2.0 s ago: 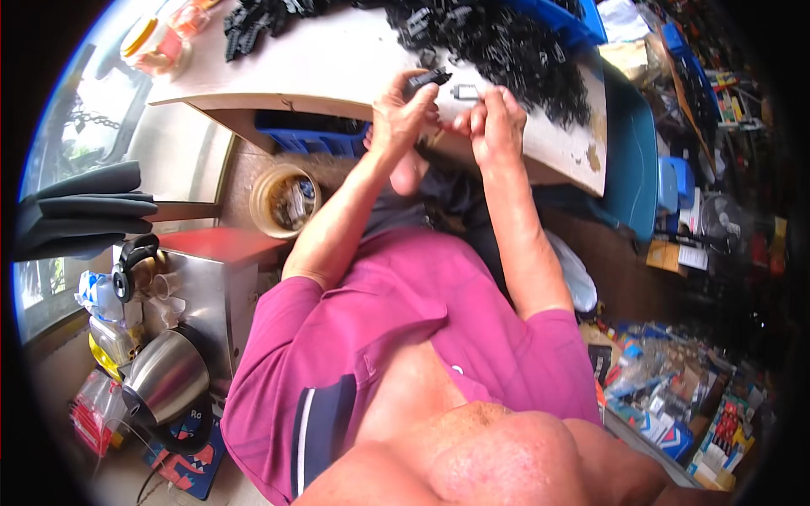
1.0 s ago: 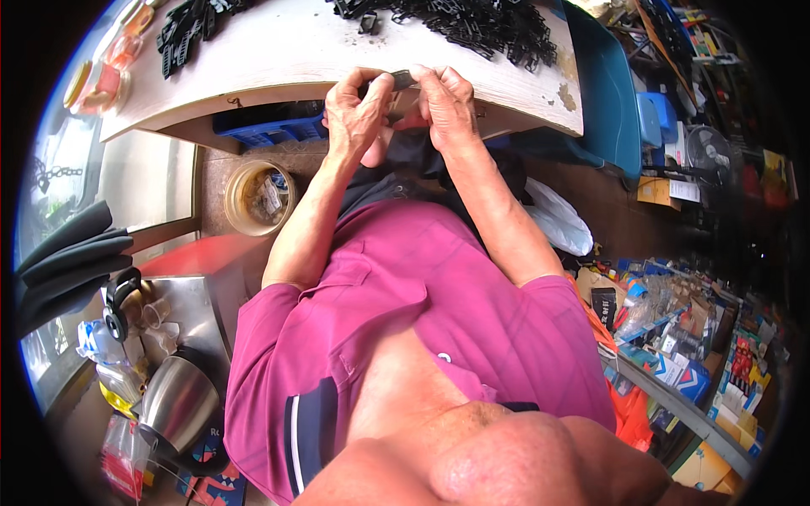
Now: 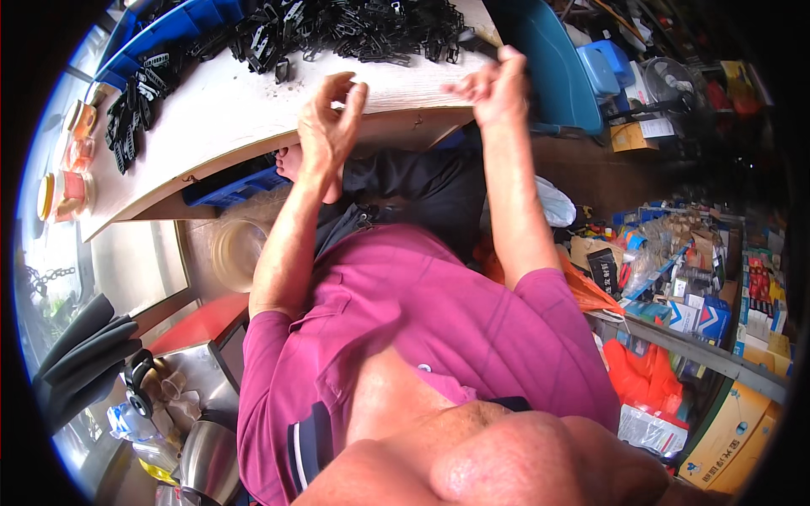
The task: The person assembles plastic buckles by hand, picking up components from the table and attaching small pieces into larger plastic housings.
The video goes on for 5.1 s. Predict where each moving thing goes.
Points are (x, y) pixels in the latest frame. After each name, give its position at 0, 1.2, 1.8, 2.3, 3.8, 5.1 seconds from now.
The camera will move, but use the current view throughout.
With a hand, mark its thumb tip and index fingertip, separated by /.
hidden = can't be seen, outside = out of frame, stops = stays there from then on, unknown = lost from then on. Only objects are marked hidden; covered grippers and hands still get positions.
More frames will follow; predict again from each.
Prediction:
small black U-shaped clip: hidden (403, 79) (341, 91) (342, 92) (332, 75) hidden
black plastic buckle housing: hidden hidden hidden hidden (299, 94) (253, 105)
left hand: (362, 87)/(352, 76) (384, 87)/(381, 63) (329, 84)/(328, 85) (212, 53)/(210, 40) (305, 101)/(299, 88) (257, 104)/(253, 99)
right hand: (502, 51)/(489, 76) (409, 80)/(406, 84) (351, 86)/(355, 92) (353, 82)/(357, 90) (347, 63)/(351, 74) (299, 80)/(317, 77)

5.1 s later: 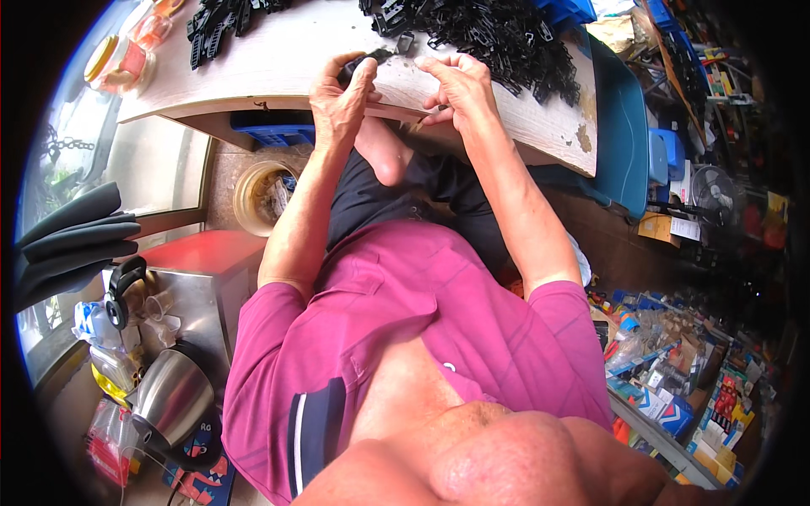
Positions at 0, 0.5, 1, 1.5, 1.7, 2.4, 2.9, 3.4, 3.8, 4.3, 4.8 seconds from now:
black plastic buckle housing: (366, 63) (357, 61) (400, 57) (400, 59) (399, 71) (415, 88) (415, 89) (411, 88) (413, 89) (424, 96) (480, 116)
small black U-shaped clip: (404, 44) (409, 55) (414, 67) (420, 80) (442, 73) (433, 83) (433, 84) (430, 84) (430, 86) (436, 96) (492, 120)
left hand: (372, 64)/(367, 57) (367, 64)/(357, 56) (407, 64)/(402, 52) (409, 69)/(400, 56) (406, 78)/(402, 64) (418, 98)/(415, 83) (419, 98)/(419, 84) (416, 97)/(414, 82) (422, 101)/(420, 86) (424, 88)/(424, 92) (478, 111)/(478, 116)
right hand: (419, 61)/(434, 67) (394, 51)/(416, 60) (406, 79)/(410, 86) (432, 76)/(430, 85) (460, 68)/(459, 79) (448, 74)/(449, 84) (449, 75)/(450, 85) (442, 74)/(447, 82) (443, 78)/(447, 88) (449, 86)/(435, 104) (501, 112)/(489, 123)

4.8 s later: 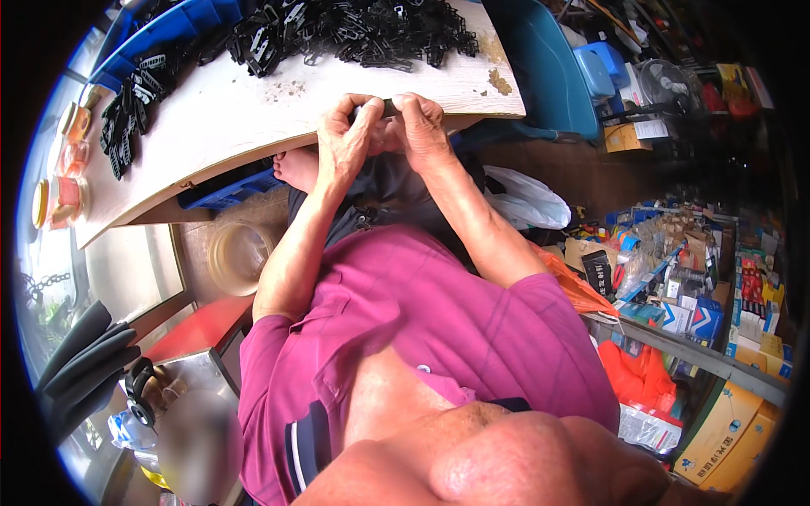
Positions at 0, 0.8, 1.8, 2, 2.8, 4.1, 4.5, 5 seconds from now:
small black U-shaped clip: hidden hidden hidden (382, 75) (366, 86) (343, 85) stops
black plastic buckle housing: hidden hidden hidden hidden (191, 76) (328, 93) stops
left hand: (375, 105)/(378, 109) (343, 84)/(338, 82) (368, 74)/(365, 75) (381, 78)/(379, 92) (237, 82)/(233, 65) (329, 103)/(329, 88) stops
right hand: (398, 95)/(391, 110) (472, 33)/(480, 38) (434, 51)/(438, 66) (395, 67)/(399, 76) (377, 72)/(378, 79) (353, 72)/(359, 79) stops

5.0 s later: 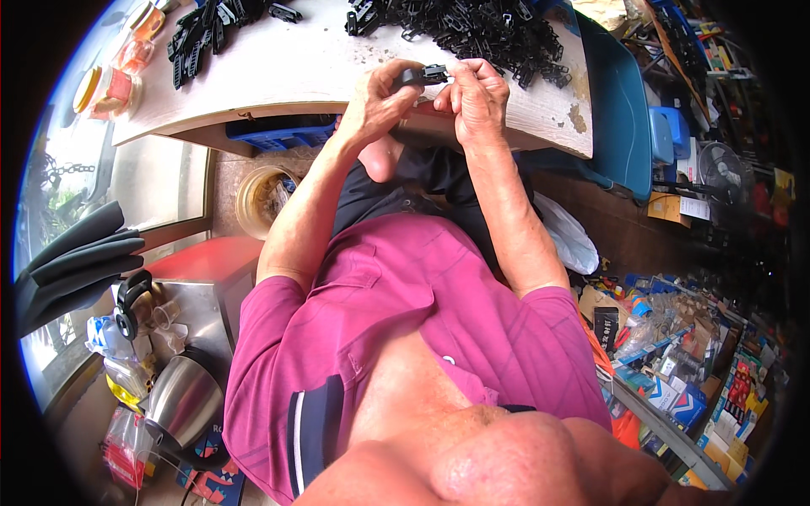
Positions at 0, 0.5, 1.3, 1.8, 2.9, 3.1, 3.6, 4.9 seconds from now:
black plastic buckle housing: (419, 77) (417, 79) (333, 54) (332, 58) (365, 48) (377, 55) (392, 72) (410, 82)
small black U-shaped clip: hidden hidden hidden (386, 26) (397, 65) (415, 55) hidden (422, 81)
left hand: (417, 87)/(421, 72) (430, 81)/(430, 65) (340, 58)/(334, 48) (342, 61)/(336, 50) (379, 57)/(370, 46) (384, 63)/(379, 53) (400, 78)/(394, 64) (404, 71)/(408, 78)
right hand: (451, 65)/(455, 71) (442, 69)/(448, 75) (379, 35)/(380, 15) (378, 37)/(376, 31) (412, 53)/(412, 62) (428, 47)/(428, 57) unknown

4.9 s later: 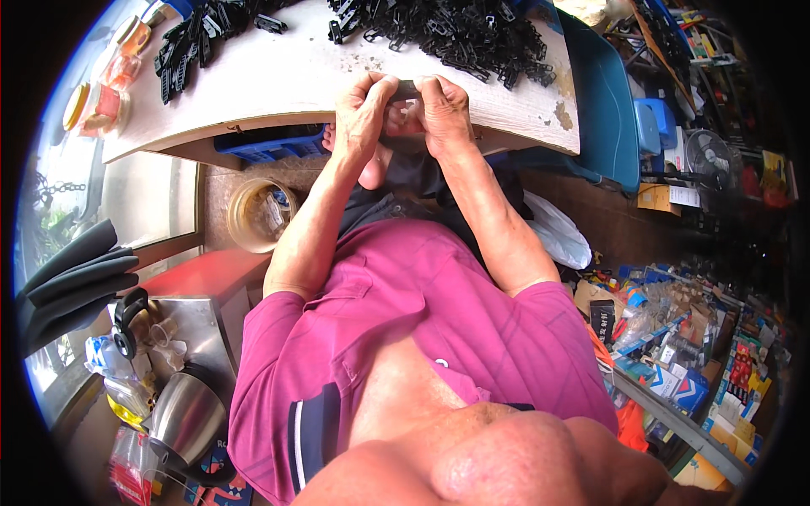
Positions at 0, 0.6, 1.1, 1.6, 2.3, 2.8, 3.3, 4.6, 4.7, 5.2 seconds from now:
black plastic buckle housing: (397, 90) (584, 72) hidden hidden hidden hidden hidden hidden hidden hidden
black plastic buckle housing: (270, 24) (270, 24) (270, 24) (270, 24) (270, 24) (289, 30) (344, 60) (395, 81) stops
small black U-shaped clip: hidden hidden (418, 43) (431, 66) (412, 78) (411, 82) (421, 66) (410, 78) (410, 79) hidden
left hand: (391, 79)/(395, 85) (376, 41)/(371, 37) (407, 49)/(404, 55) (436, 76)/(437, 62) (335, 53)/(339, 27) (291, 38)/(288, 18) (350, 66)/(344, 53) (393, 92)/(399, 73) (393, 93)/(399, 74) (398, 89)/(400, 73)
right hand: (420, 77)/(413, 92) (602, 85)/(587, 90) (484, 60)/(468, 70) (442, 71)/(433, 78) (425, 71)/(426, 78) (425, 73)/(421, 78) (435, 58)/(431, 65) (418, 68)/(423, 75) (419, 68)/(424, 75) (414, 72)/(420, 79)

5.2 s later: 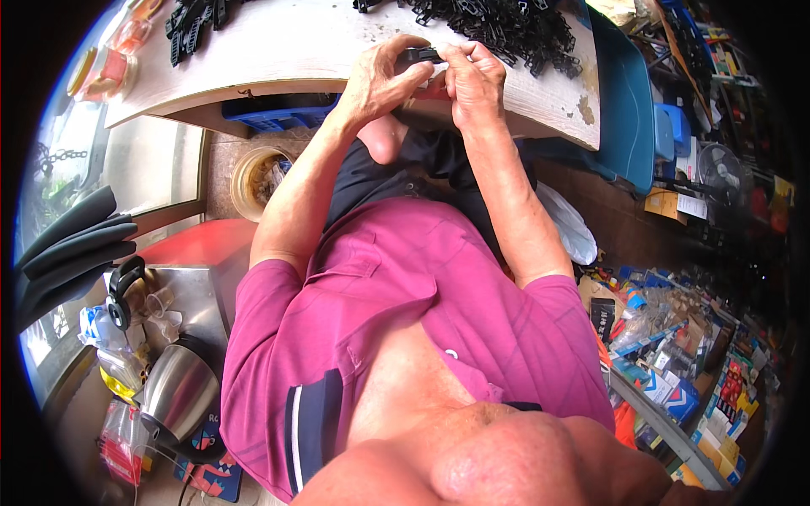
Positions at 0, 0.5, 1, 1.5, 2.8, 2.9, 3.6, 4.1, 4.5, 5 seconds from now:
black plastic buckle housing: (419, 56) (400, 39) (377, 28) (366, 23) (320, 9) (320, 10) (358, 4) (369, 2) (366, 29) (381, 38)
small black U-shaped clip: hidden hidden (428, 1) (436, 6) hidden hidden (391, 16) (395, 20) (414, 18) (401, 30)
left hand: (424, 62)/(427, 47) (400, 35)/(399, 33) (388, 38)/(380, 25) (381, 32)/(371, 20) (322, 17)/(323, 8) (322, 17)/(322, 9) (371, 4)/outside (379, 12)/(371, 1) (370, 40)/(369, 25) (383, 53)/(383, 32)
right hand: (442, 47)/(448, 54) (439, 31)/(448, 35) outside (412, 3)/outside (364, 10)/(376, 16) (365, 8)/(376, 13) (399, 8)/(403, 20) (401, 5)/(401, 17) (432, 3)/(437, 28) (418, 15)/(417, 31)

